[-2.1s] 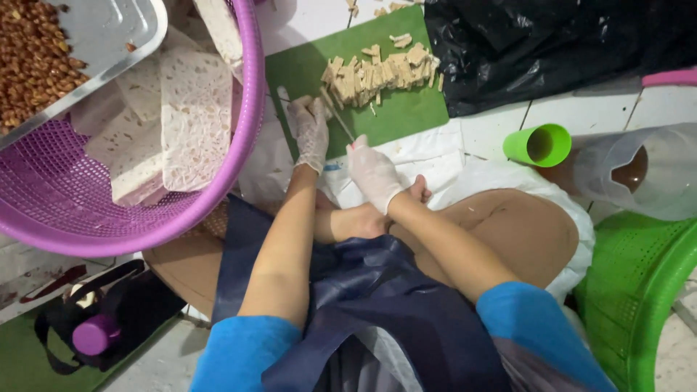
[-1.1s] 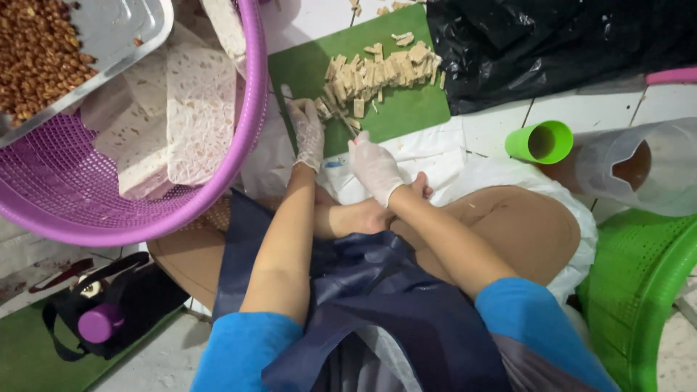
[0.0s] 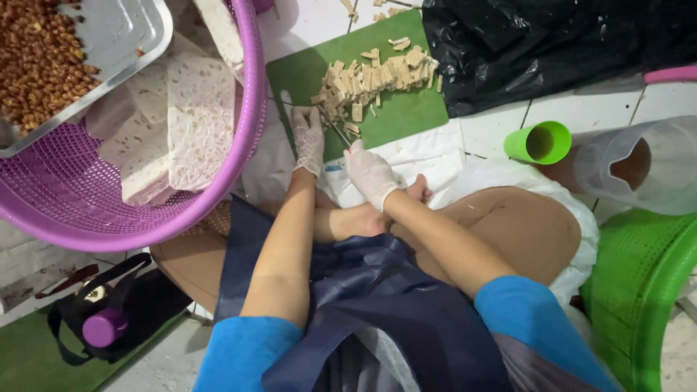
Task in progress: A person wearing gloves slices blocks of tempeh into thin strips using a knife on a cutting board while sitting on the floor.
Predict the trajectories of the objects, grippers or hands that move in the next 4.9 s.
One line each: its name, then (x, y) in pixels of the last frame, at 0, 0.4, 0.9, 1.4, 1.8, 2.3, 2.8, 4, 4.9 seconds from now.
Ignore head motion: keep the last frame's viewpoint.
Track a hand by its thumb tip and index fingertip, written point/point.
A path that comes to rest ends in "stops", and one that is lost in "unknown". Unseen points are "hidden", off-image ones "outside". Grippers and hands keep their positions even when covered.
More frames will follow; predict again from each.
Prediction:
knife with pink handle: (341, 134) (339, 132) (350, 121) (451, 47) (438, 48) (673, 36) outside outside (641, 73)
green cutting board: (356, 87) (356, 87) (356, 87) (362, 87) (360, 97) (423, 74) outside (376, 114) (353, 104)
pile of chopped tempeh strips: (375, 81) (375, 81) (375, 81) (377, 81) (378, 87) (434, 67) hidden hidden hidden
left hand: (313, 102)/(312, 106) (314, 106)/(314, 110) (305, 116)/(304, 110) (296, 121)/(283, 120) (303, 143)/(297, 137) (345, 149)/(339, 116) outside (309, 159)/(303, 139) (200, 166)/(182, 154)
right hand: (347, 153)/(358, 149) (344, 150)/(355, 150) (361, 140)/(372, 147) (448, 89)/(456, 68) (442, 81)/(442, 60) (632, 63)/(653, 14) outside (661, 98)/(691, 63) (618, 79)/(620, 66)

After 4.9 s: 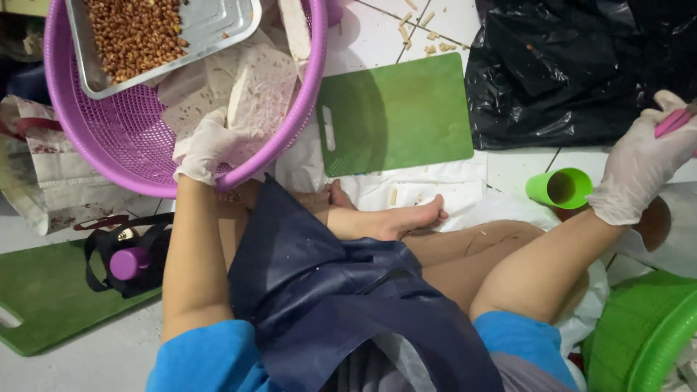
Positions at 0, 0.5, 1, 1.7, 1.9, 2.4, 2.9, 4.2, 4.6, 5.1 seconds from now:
knife with pink handle: (681, 118) outside outside outside outside (629, 163) (448, 124) (401, 125) (469, 120) (440, 129)
tempeh block: hidden hidden hidden outside outside (520, 137) (400, 121) (424, 107) (433, 106) (419, 115)
left hand: (257, 133)/(243, 121) (221, 130)/(198, 114) (288, 116)/(284, 112) (281, 151)/(284, 149) (316, 172)/(321, 164) (440, 173)/(451, 139) (386, 129)/(387, 110) (371, 142)/(360, 94) (446, 134)/(445, 77) (434, 103)/(428, 93)
right hand: (657, 122)/(661, 109) outside outside outside outside (547, 187)/(573, 195) (443, 149)/(449, 143) (403, 154)/(407, 160) (459, 151)/(466, 150) (436, 153)/(448, 156)

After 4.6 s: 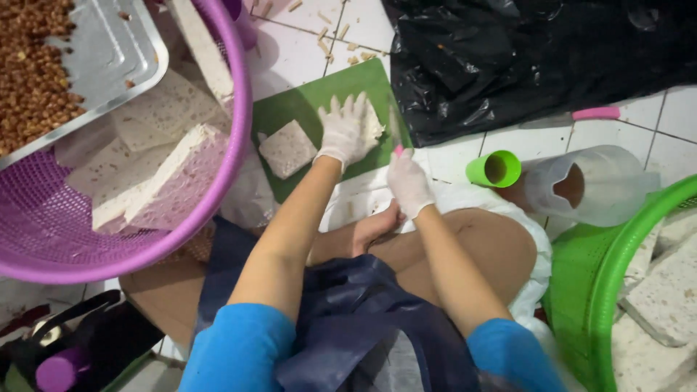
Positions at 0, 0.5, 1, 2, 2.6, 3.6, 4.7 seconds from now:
knife with pink handle: (395, 128) (371, 141) (369, 134) (363, 136) (362, 139) (352, 141) (346, 137)
tempeh block: (359, 122) (349, 130) (347, 128) (347, 129) (347, 131) (349, 133) (342, 130)
left hand: (377, 147)/(364, 94) (359, 118)/(352, 109) (356, 121)/(353, 112) (353, 120)/(345, 119) (351, 124)/(344, 121) (343, 126)/(336, 119) (324, 117)/(324, 122)
right hand: (393, 158)/(399, 156) (373, 164)/(385, 165) (370, 163)/(379, 162) (367, 164)/(375, 165) (365, 163)/(372, 163) (358, 164)/(366, 165) (350, 162)/(357, 161)

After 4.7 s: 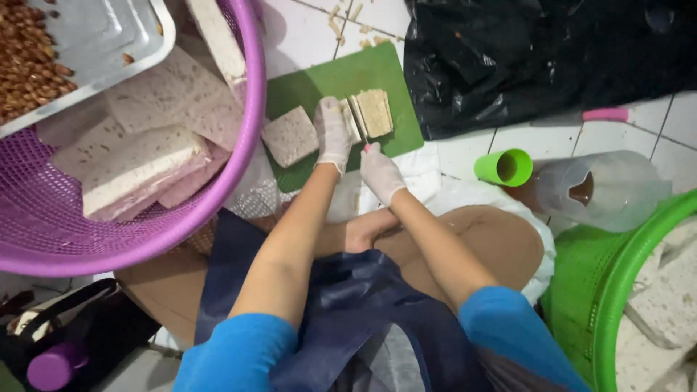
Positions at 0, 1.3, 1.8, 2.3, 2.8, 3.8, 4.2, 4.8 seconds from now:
left hand: (339, 103)/(339, 109) (338, 111)/(334, 104) (345, 102)/(329, 101) (355, 100)/(330, 100) (345, 104)/(332, 98) (342, 103)/(336, 102) (347, 103)/(328, 100) (340, 103)/(332, 101)

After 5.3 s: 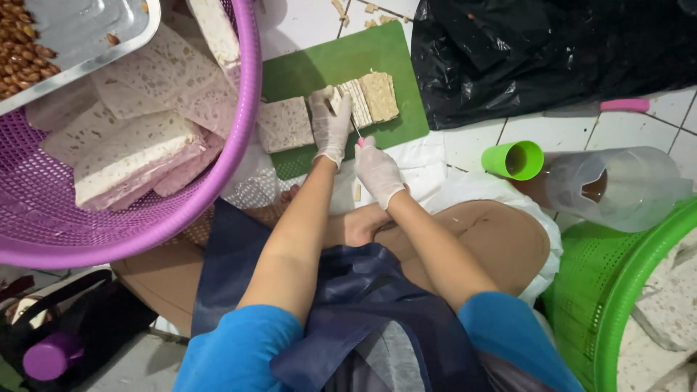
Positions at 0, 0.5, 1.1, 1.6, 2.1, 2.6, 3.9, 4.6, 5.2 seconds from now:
knife with pink handle: (354, 123) (351, 118) (350, 117) (349, 116) (348, 124) (350, 108) (444, 84) (445, 82) (419, 101)
tempeh block: (357, 102) (356, 104) (355, 103) (356, 102) (358, 104) (360, 99) (386, 96) (380, 95) (367, 103)
left hand: (348, 97)/(332, 92) (334, 94)/(329, 89) (339, 93)/(330, 92) (333, 94)/(330, 95) (333, 99)/(334, 107) (335, 91)/(331, 98) (403, 60)/(399, 56) (379, 100)/(380, 98) (360, 113)/(361, 93)
right hand: (356, 146)/(369, 145) (357, 148)/(371, 147) (354, 145)/(364, 147) (354, 147)/(368, 146) (353, 153)/(364, 151) (359, 137)/(371, 136) (444, 114)/(446, 127) (447, 113)/(448, 127) (419, 131)/(422, 134)

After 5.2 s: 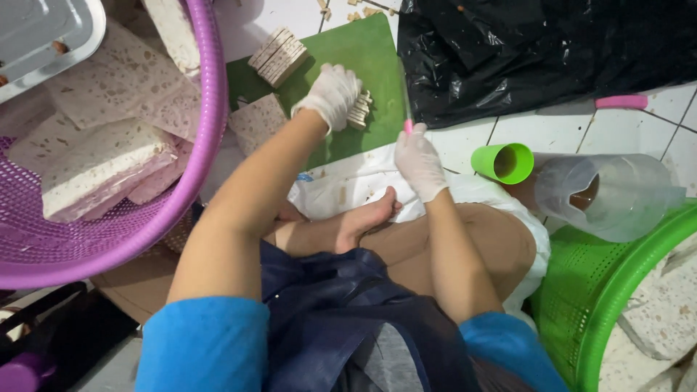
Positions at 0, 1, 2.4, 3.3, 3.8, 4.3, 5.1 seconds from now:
knife with pink handle: (405, 103) (380, 100) (365, 122) (360, 124) (356, 125) (354, 129) (353, 115)
tempeh block: (351, 106) (338, 94) (337, 111) (335, 112) (332, 112) (330, 112) (325, 110)
left hand: (344, 116)/(345, 94) (336, 109)/(329, 82) (356, 108)/(344, 105) (351, 97)/(338, 97) (346, 98)/(329, 99) (344, 99)/(325, 99) (336, 104)/(325, 102)
right hand: (406, 135)/(409, 137) (376, 134)/(386, 128) (365, 147)/(377, 145) (359, 152)/(369, 152) stops

